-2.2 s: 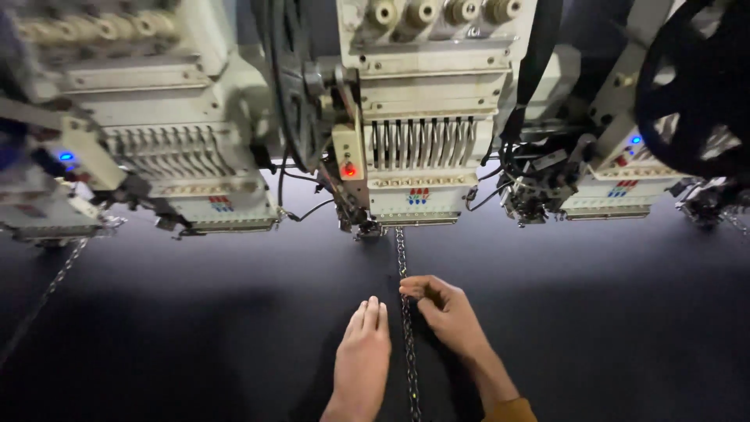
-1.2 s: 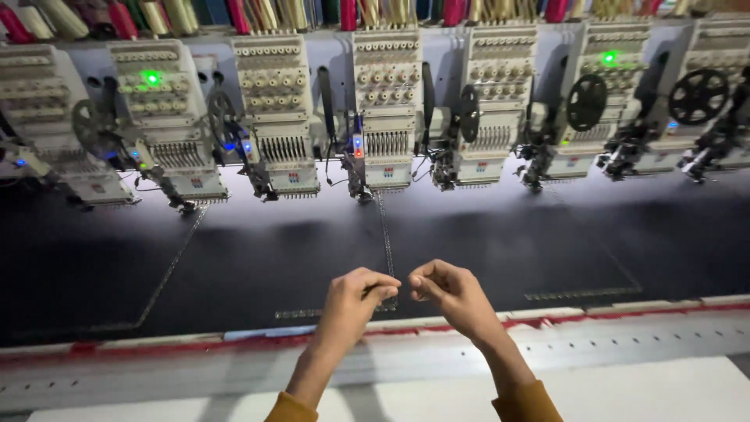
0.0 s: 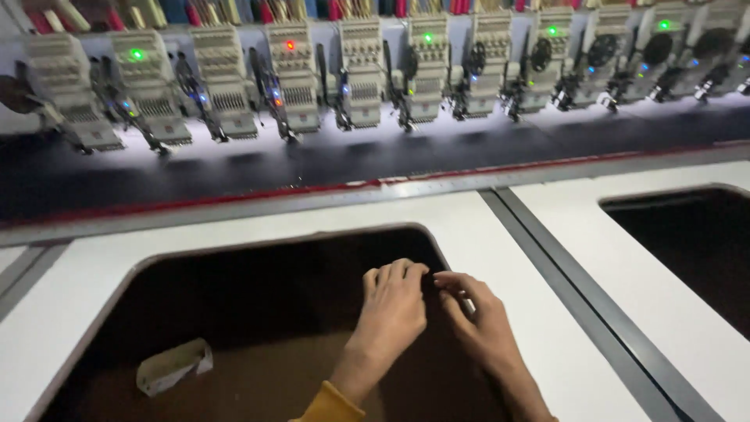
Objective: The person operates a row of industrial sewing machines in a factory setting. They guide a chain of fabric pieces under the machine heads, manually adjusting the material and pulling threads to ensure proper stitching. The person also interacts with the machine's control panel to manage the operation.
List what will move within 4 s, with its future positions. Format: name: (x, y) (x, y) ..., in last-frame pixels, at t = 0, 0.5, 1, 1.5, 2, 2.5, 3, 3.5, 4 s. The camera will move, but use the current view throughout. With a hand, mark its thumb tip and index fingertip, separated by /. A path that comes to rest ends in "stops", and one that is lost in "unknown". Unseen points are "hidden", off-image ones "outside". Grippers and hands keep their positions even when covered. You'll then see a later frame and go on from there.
left hand: (414, 291)/(427, 270) (469, 336)/(464, 296) (465, 376)/(467, 334) (479, 318)/(485, 290) (472, 307)/(477, 278) (413, 283)/(404, 254) (377, 282)/(367, 260) (343, 277)/(336, 260) (322, 285)/(307, 265)
right hand: (445, 297)/(435, 281) (496, 346)/(496, 311) (503, 383)/(508, 346) (491, 294)/(513, 260) (524, 284)/(526, 262) (470, 297)/(471, 271) (417, 288)/(413, 262) (380, 284)/(372, 270) (350, 288)/(342, 276)

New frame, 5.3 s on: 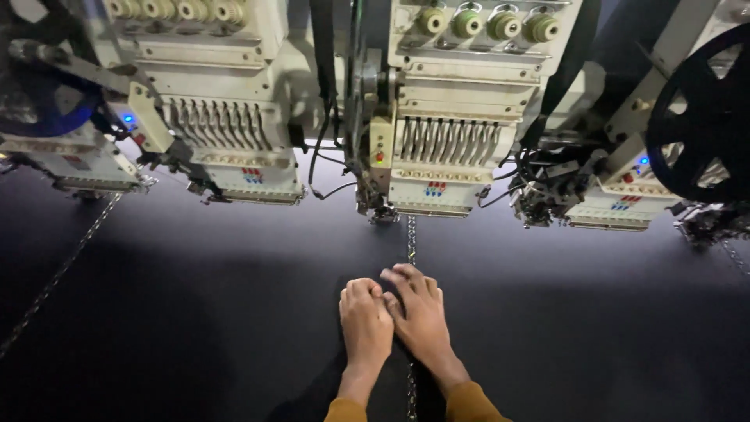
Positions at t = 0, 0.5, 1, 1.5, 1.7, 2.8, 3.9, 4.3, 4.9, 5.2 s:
left hand: (378, 296)/(378, 295) (384, 274)/(380, 291) (383, 266)/(386, 265) (408, 299)/(379, 267) (413, 276)/(379, 247) (387, 269)/(371, 243) (377, 275)/(387, 259) (378, 266)/(387, 255) (386, 264)/(381, 265) (392, 263)/(386, 261)
right hand: (387, 296)/(384, 275) (402, 286)/(398, 289) (424, 273)/(417, 271) (447, 279)/(440, 266) (447, 280)/(440, 268) (405, 210)/(400, 185) (403, 183)/(393, 182) (398, 181)/(389, 177) (400, 195)/(391, 177) (401, 197)/(396, 177)

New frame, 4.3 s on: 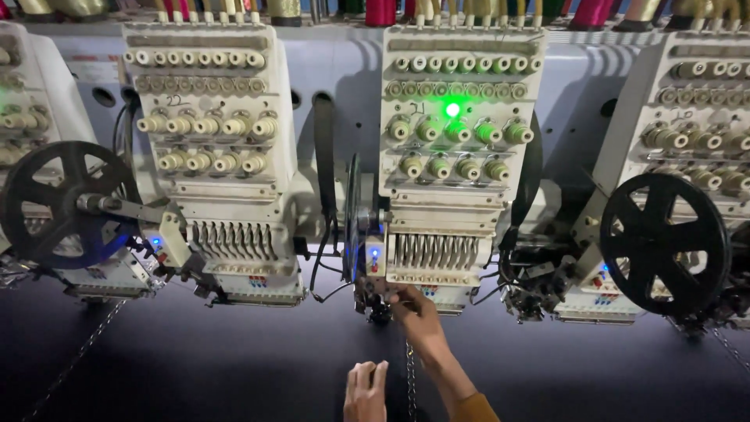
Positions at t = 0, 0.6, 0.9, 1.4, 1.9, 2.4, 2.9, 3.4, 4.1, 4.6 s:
left hand: (375, 374)/(384, 362) (383, 373)/(378, 374) (388, 372)/(382, 370) (370, 389)/(375, 359) (384, 378)/(380, 378) (381, 379)/(380, 382) (397, 410)/(404, 389) outside outside outside
right hand: (391, 295)/(382, 290) (392, 307)/(384, 290) (394, 309)/(389, 288) (400, 318)/(388, 292) (415, 360)/(403, 339) (406, 414)/(406, 385) outside/(428, 396) outside outside outside

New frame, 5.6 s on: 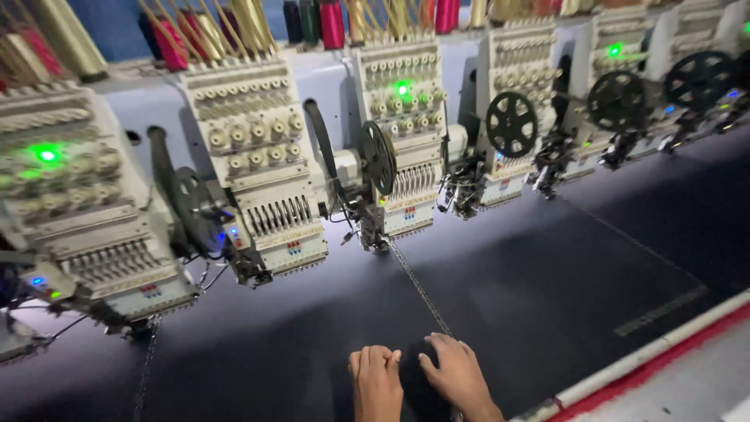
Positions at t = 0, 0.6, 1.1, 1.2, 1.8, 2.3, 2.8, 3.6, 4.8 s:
left hand: (396, 352)/(391, 363) (388, 313)/(386, 331) (377, 351)/(356, 341) (377, 341)/(357, 332) (375, 325)/(358, 311) (404, 329)/(382, 310) (409, 315)/(385, 299) (381, 289)/(356, 281) (335, 301)/(304, 297)
right hand: (422, 355)/(427, 339) (403, 314)/(400, 298) (395, 331)/(391, 321) (395, 335)/(389, 326) (388, 321)/(378, 311) (423, 322)/(415, 306) (426, 319)/(418, 304) (403, 296)/(392, 278) (346, 299)/(337, 287)

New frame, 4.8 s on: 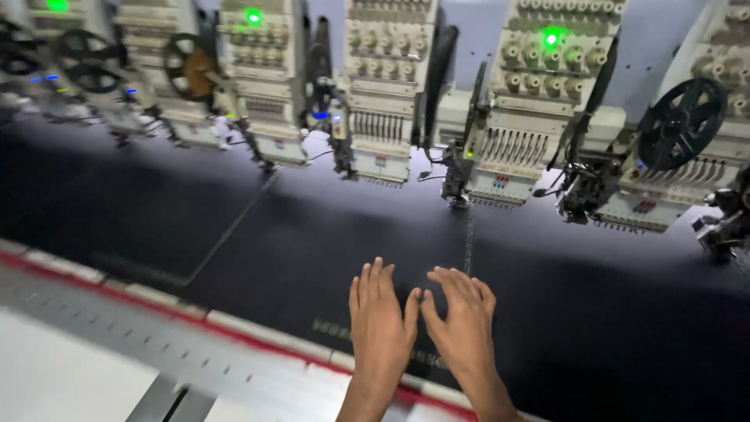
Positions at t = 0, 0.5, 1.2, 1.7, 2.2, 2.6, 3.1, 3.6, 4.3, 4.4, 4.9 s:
left hand: (415, 291)/(391, 267) (441, 254)/(428, 240) (458, 175)/(458, 176) (445, 181)/(445, 183) (455, 168)/(450, 162) (475, 138)/(476, 139) (467, 138)/(473, 139) (454, 146)/(462, 148) (437, 234)/(427, 224) (435, 228)/(428, 220) (431, 184)/(426, 177)
right hand: (427, 295)/(427, 278) (452, 253)/(457, 241) (469, 229)/(474, 218) (470, 229)/(475, 218) (469, 232)/(475, 220) (462, 243)/(470, 228) (478, 123)/(490, 117) (462, 125)/(476, 122) (479, 274)/(486, 259) (474, 275)/(482, 260) (463, 246)/(473, 232)

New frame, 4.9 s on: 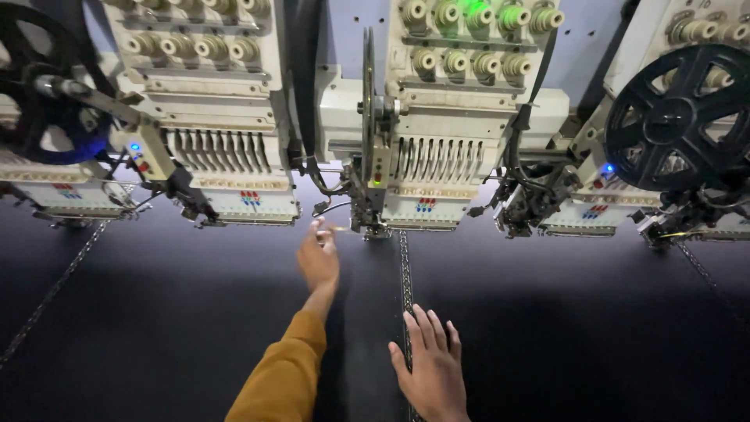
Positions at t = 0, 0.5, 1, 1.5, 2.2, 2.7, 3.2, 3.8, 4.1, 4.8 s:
black reel full of gold sequin tape: hidden hidden outside outside outside outside (693, 137) stops
left hand: (330, 230)/(322, 219) (363, 275)/(328, 255) (474, 361)/(446, 320) (521, 340)/(526, 326) (730, 228)/(724, 222) (721, 255)/(714, 249) (636, 263)/(624, 240) (597, 251)/(594, 251) (578, 261)/(581, 260) (535, 252)/(533, 252)
right hand: (394, 346)/(406, 316) (401, 326)/(408, 297) (488, 351)/(498, 319) (535, 353)/(543, 329) outside outside (675, 310)/(673, 304) (642, 318)/(635, 323) (629, 315)/(623, 315) (588, 295)/(592, 281)

